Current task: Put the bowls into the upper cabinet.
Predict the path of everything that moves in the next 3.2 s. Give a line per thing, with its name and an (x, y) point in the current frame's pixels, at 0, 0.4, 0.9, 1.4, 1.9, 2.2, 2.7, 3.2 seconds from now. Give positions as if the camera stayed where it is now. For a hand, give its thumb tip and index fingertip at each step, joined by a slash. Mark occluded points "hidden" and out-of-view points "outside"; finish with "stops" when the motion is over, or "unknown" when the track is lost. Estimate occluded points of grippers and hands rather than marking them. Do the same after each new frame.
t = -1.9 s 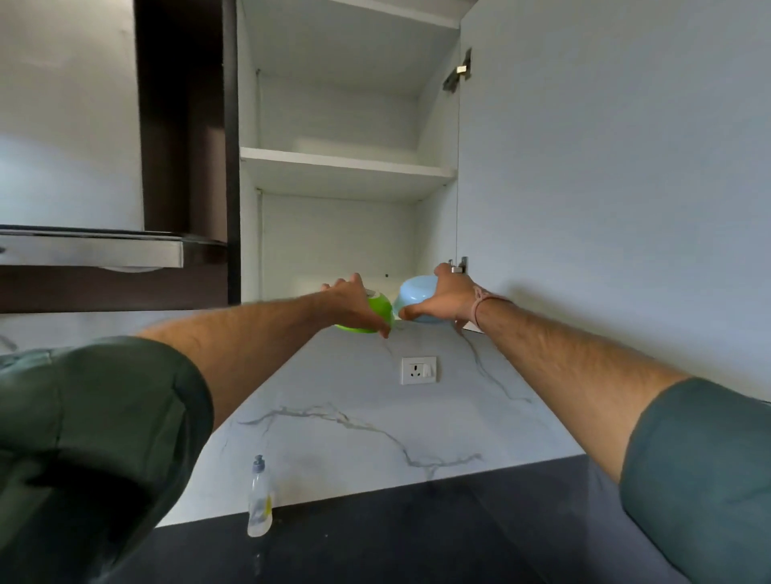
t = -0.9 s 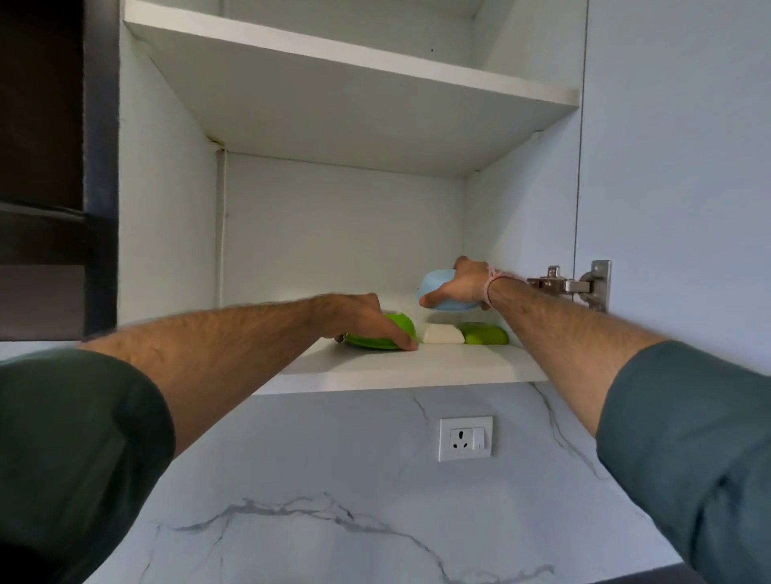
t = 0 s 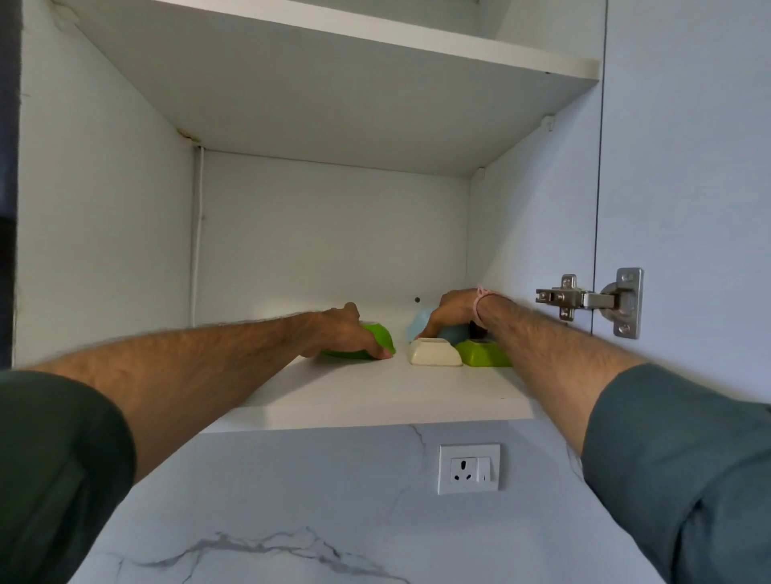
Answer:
round green bowl: (364, 341) (378, 338) stops
light blue bowl: (434, 324) (434, 331) (442, 333) (438, 332) (435, 335) (437, 340) (440, 356) (440, 356)
left hand: (389, 353)/(355, 321) (403, 349)/(378, 316) (407, 354)/(387, 319) (388, 352)/(386, 320) (378, 354)/(363, 311) (372, 356)/(351, 317) (400, 390)/(376, 364) unknown
right hand: (415, 345)/(437, 332) (432, 342)/(442, 333) (426, 328)/(446, 316) (446, 337)/(452, 338) (432, 326)/(442, 321) (426, 332)/(435, 323) (433, 369)/(463, 346) unknown

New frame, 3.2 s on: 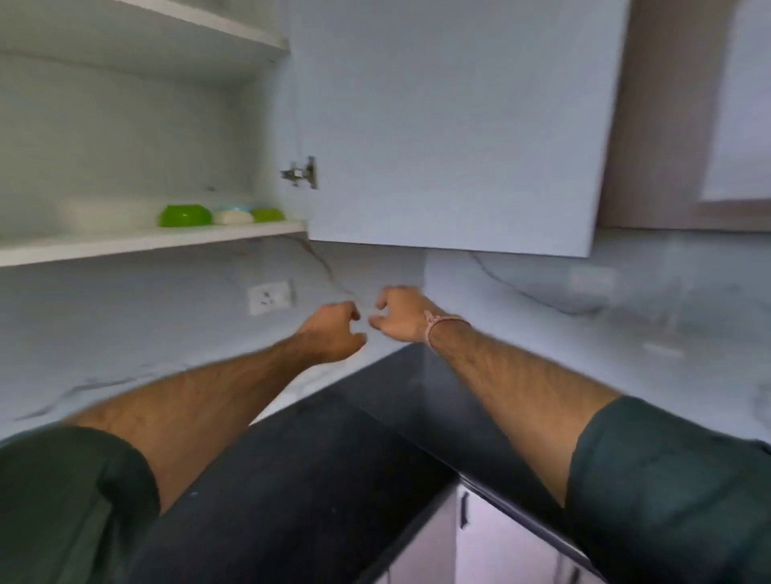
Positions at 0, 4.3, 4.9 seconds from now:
white floral bowl: hidden (206, 203) (123, 204)
left hand: (366, 334)/(357, 316) (225, 243)/(196, 203) (122, 230)/(113, 208)
right hand: (371, 319)/(380, 307) (218, 256)/(222, 224) (134, 233)/(138, 224)

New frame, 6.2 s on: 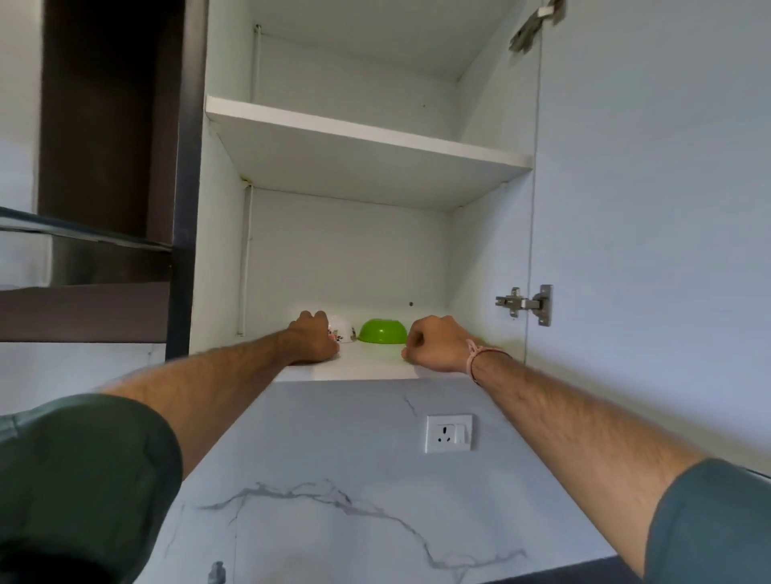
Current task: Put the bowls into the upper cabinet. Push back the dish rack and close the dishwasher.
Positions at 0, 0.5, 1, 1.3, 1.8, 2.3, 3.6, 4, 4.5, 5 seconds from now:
brown cabinet door with white inner face: (657, 211) (657, 211) outside outside (449, 30) (362, 147) (300, 188) (300, 188) (300, 188) hidden
left hand: (336, 343)/(320, 322) outside/(724, 521) outside outside (203, 539)/(333, 554) (137, 399)/(247, 410) (225, 411)/(265, 436) outside unknown
right hand: (403, 353)/(410, 353) outside/(764, 381) unknown

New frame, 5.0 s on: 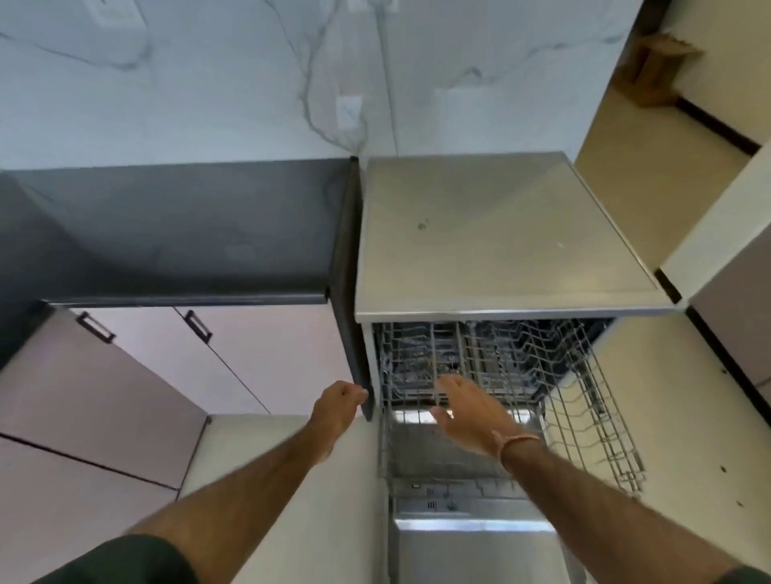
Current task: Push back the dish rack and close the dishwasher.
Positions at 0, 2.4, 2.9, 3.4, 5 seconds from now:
wire dish rack: (500, 391) (479, 346) (480, 337) (479, 336) hidden
right hand: (433, 406)/(434, 380) (521, 370)/(523, 366) (521, 347)/(525, 345) (513, 351)/(510, 358) unknown

